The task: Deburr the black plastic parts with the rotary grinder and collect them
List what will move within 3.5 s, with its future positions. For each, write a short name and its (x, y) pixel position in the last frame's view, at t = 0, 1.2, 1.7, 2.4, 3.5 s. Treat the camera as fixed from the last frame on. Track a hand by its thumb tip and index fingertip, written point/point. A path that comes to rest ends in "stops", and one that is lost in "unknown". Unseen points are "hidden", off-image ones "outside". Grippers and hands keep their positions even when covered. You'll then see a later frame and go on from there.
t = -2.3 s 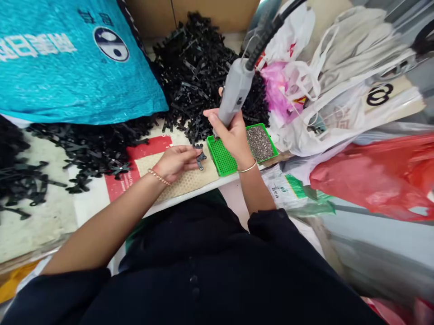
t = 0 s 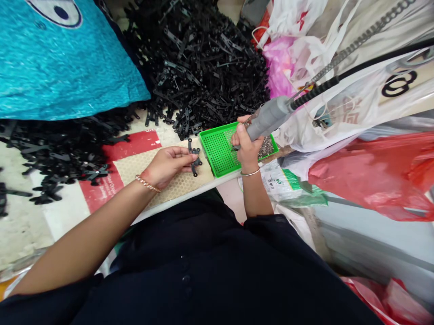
grey rotary grinder: (265, 120) (235, 105) (236, 104) (226, 107) (276, 124)
right hand: (239, 124)/(238, 121) (204, 105)/(205, 104) (204, 106)/(204, 104) (193, 112)/(195, 111) (248, 124)/(247, 121)

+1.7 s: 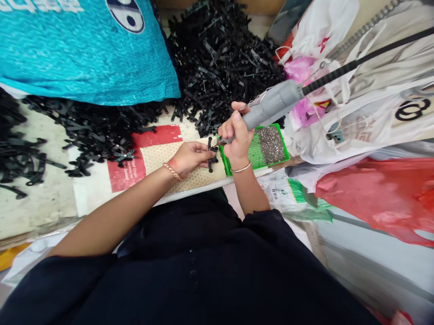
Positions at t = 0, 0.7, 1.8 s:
grey rotary grinder: (266, 108) (257, 110) (293, 130)
right hand: (235, 108)/(232, 106) (224, 111)/(223, 112) (268, 129)/(266, 127)

